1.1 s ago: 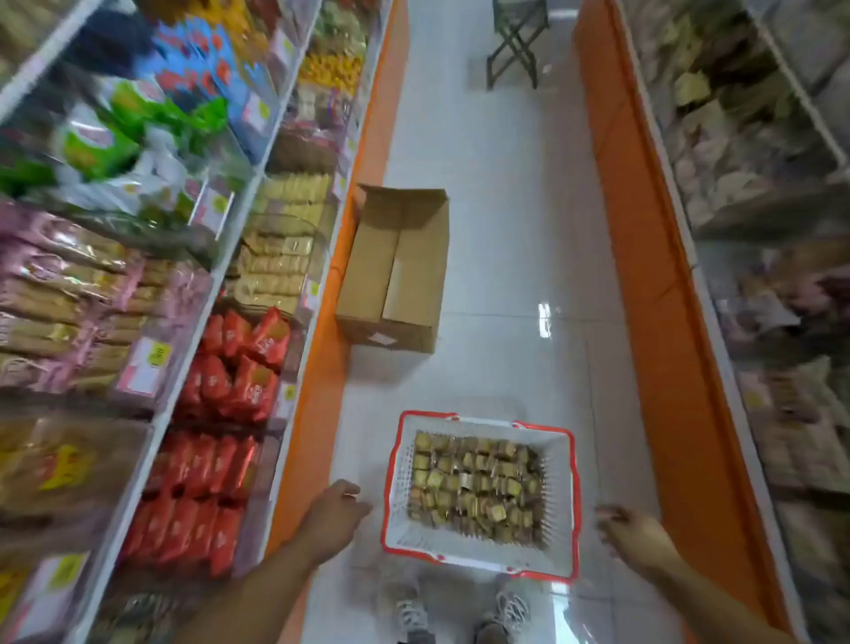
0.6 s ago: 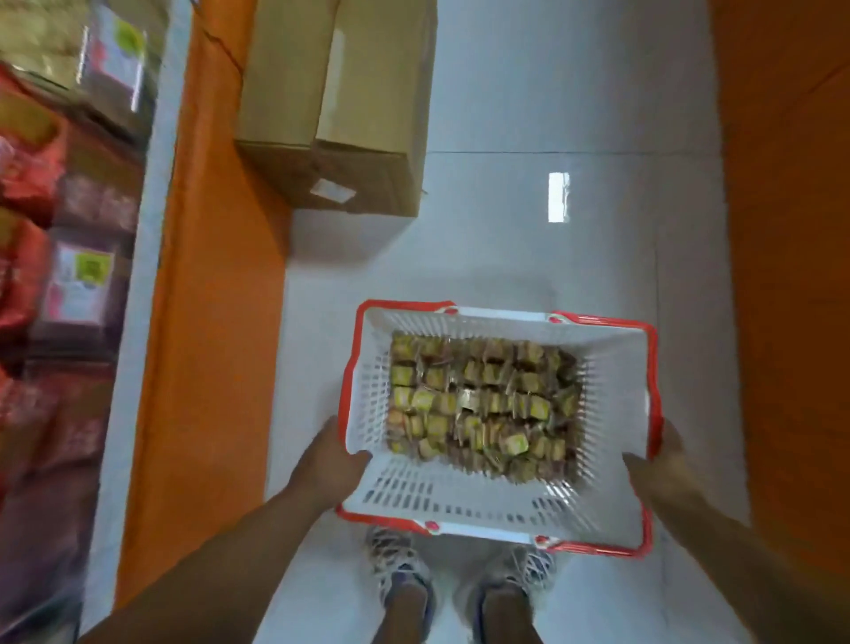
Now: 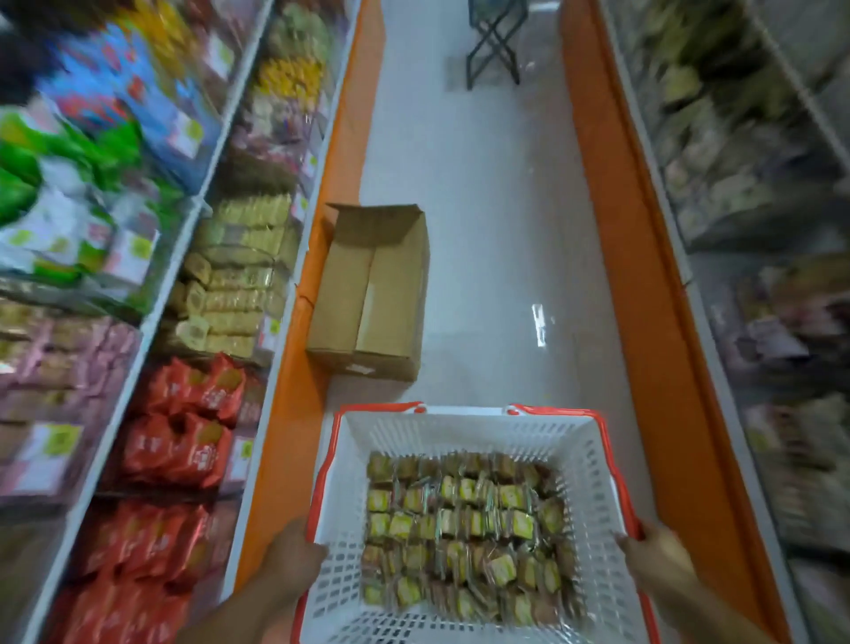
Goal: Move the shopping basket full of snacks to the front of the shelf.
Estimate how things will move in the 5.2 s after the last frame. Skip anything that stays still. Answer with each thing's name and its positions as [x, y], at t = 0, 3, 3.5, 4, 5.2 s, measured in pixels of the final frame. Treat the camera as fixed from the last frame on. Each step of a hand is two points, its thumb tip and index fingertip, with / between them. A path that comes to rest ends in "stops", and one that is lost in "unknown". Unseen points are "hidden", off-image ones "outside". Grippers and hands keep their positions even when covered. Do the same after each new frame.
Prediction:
white shopping basket with red rim: [471, 534] outside outside outside [413, 3]
left hand: [326, 542]/[314, 516] outside outside outside [406, 22]/[402, 38]

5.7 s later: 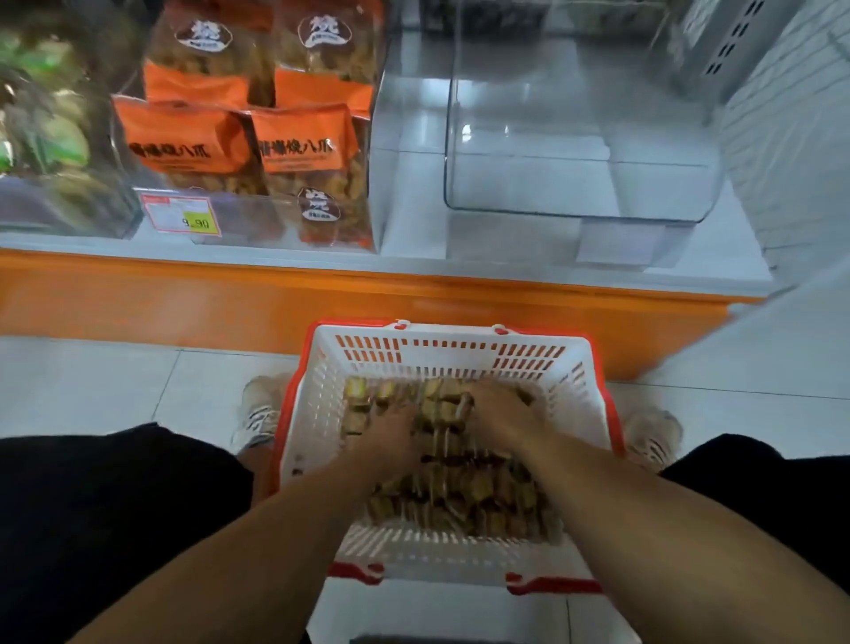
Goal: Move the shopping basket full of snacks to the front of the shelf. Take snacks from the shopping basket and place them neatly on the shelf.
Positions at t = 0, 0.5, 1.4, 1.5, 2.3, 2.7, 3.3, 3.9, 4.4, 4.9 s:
bunch of small wrapped snacks: hidden hidden [447, 374] [455, 374] [489, 157] [482, 138] [491, 155] [514, 143] [500, 180] [523, 153]
bunch of small wrapped snacks: hidden hidden [422, 402] [430, 394] [439, 189] [421, 181] [431, 199] [441, 196] [443, 186] [403, 186]
left hand: [430, 443]/[425, 417] [419, 435]/[427, 381] [433, 393]/[452, 391] [450, 360]/[467, 368] [486, 198]/[487, 179] [466, 180]/[466, 163] [441, 132]/[477, 172] [463, 145]/[499, 177] [487, 165]/[487, 189] [448, 177]/[442, 187]
right hand: [473, 419]/[453, 395] [456, 410]/[437, 377] [432, 399]/[431, 376] [437, 387]/[438, 362] [482, 167]/[474, 169] [489, 131]/[493, 101] [484, 157]/[476, 154] [501, 149]/[528, 152] [473, 186]/[504, 214] [512, 188]/[532, 94]

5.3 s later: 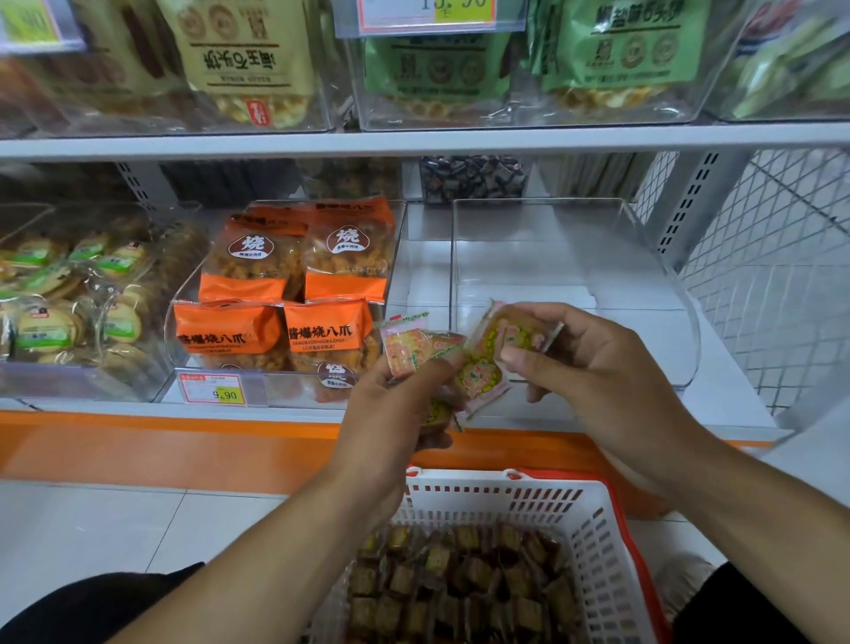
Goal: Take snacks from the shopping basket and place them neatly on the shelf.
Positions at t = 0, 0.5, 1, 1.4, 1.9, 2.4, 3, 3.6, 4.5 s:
bunch of small wrapped snacks: [502, 351] [505, 365] [493, 367] [505, 376] [501, 288] [474, 274] stops
bunch of small wrapped snacks: [416, 365] [417, 361] [433, 366] [454, 368] [470, 332] [466, 329] [452, 329] [462, 332] [483, 322]
left hand: [457, 360]/[454, 367] [458, 352]/[450, 355] [453, 346]/[470, 346] [462, 327]/[491, 348] [479, 300]/[490, 294] [471, 297]/[481, 298] [429, 281]/[483, 292] [457, 360]/[468, 295] [444, 317]/[449, 309]
right hand: [504, 356]/[500, 318] [520, 385]/[492, 347] [510, 379]/[490, 345] [516, 410]/[492, 361] [486, 310]/[502, 284] [495, 260]/[481, 274] [461, 304]/[460, 293] [489, 342]/[488, 312] [488, 335]/[471, 342]

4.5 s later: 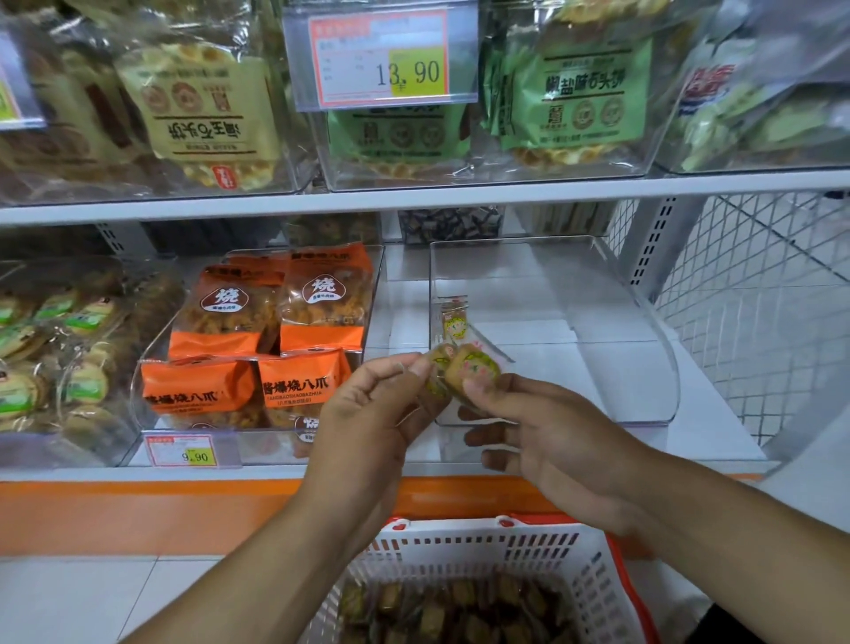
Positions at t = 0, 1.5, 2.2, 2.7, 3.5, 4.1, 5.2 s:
bunch of small wrapped snacks: [461, 372] [455, 338] stops
bunch of small wrapped snacks: hidden hidden hidden hidden outside [498, 508] [497, 352]
small wrapped yellow snacks: hidden hidden hidden hidden outside [408, 514] [422, 452]
left hand: [420, 370]/[426, 360] [479, 404]/[471, 362] [435, 539]/[430, 522] outside outside [445, 517]/[461, 483] [444, 428]/[456, 435]
right hand: [466, 387]/[450, 392] [460, 342]/[474, 324] [452, 512]/[441, 514] outside outside [468, 529]/[434, 467] [487, 359]/[472, 347]

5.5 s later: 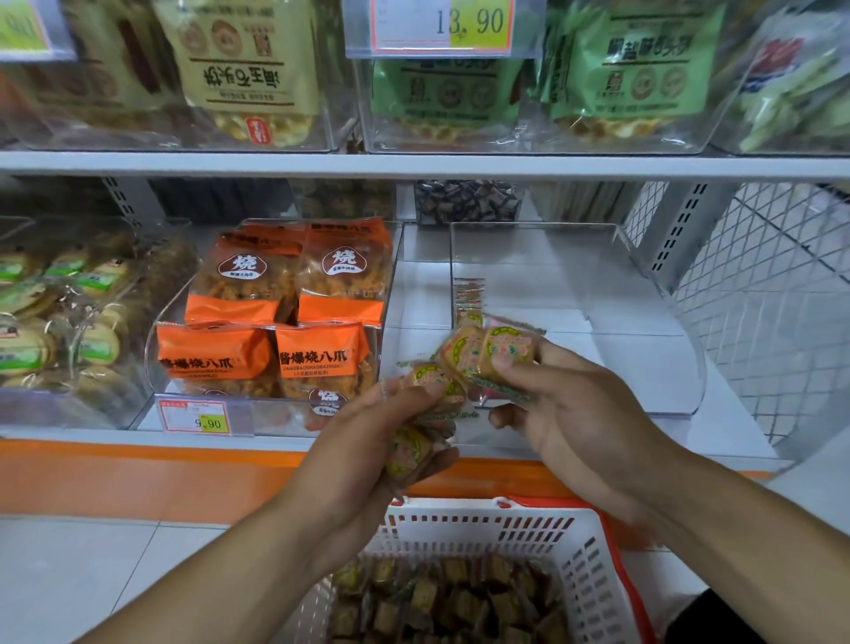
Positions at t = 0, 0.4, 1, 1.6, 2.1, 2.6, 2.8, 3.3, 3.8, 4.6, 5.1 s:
bunch of small wrapped snacks: [491, 353] [492, 357] [494, 388] [549, 370] [487, 387] [547, 357] [507, 385] [528, 337] [475, 316] [472, 331] [472, 331]
small wrapped yellow snacks: [420, 416] [414, 411] [413, 420] [433, 407] [419, 418] [429, 396] [425, 396] [426, 383] [457, 366] [440, 358] [435, 391]
left hand: [444, 393]/[454, 385] [445, 400]/[439, 379] [449, 409]/[449, 381] [441, 387]/[457, 379] [473, 410]/[451, 382] [460, 392]/[447, 363] [472, 405]/[450, 370] [453, 379]/[449, 371] [486, 374]/[468, 351] [472, 352]/[461, 346] [453, 346]/[468, 358]
right hand: [494, 359]/[470, 333] [492, 377]/[469, 348] [479, 400]/[469, 383] [531, 380]/[513, 347] [487, 373]/[457, 399] [539, 345]/[504, 352] [501, 369]/[463, 377] [500, 352]/[499, 329] [477, 340]/[473, 314] [482, 326]/[494, 287] [455, 358]/[450, 363]

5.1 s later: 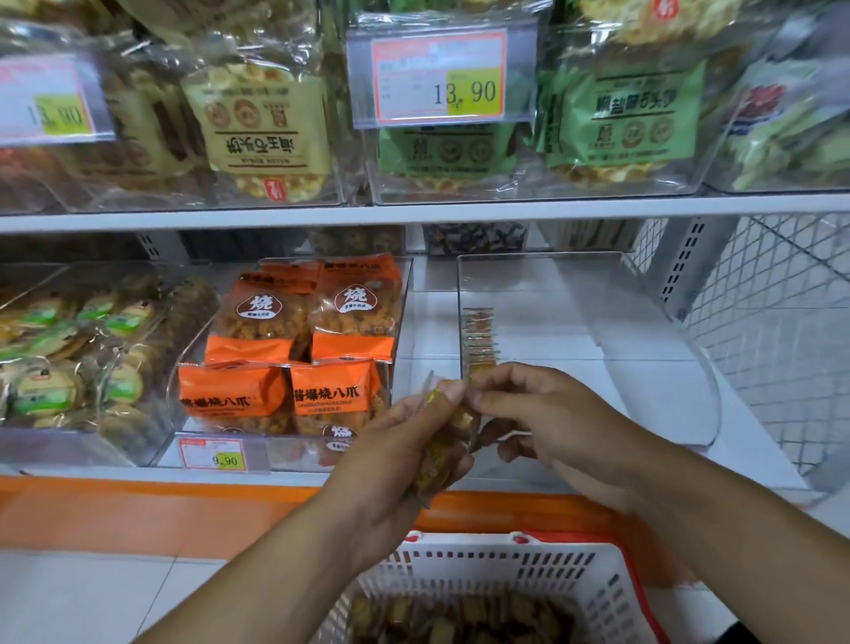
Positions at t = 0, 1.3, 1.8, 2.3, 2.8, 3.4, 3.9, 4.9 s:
small wrapped yellow snacks: [445, 432] [462, 395] [442, 392] [453, 397] [458, 382] [481, 392] stops
small wrapped brown snack: hidden [464, 452] [513, 392] [492, 397] [499, 416] [511, 454] [491, 408] [495, 403]
left hand: [462, 385]/[478, 395] [452, 395]/[452, 343] [436, 388]/[428, 348] [444, 395]/[445, 362] [448, 380]/[440, 347] [477, 432]/[475, 386] [485, 433]/[470, 373] [492, 434]/[470, 370]
right hand: [464, 395]/[460, 399] [467, 477]/[464, 403] [507, 413]/[507, 377] [487, 383]/[501, 346] [457, 391]/[450, 376] [511, 399]/[504, 399] [505, 418]/[492, 399] [505, 403]/[498, 391]

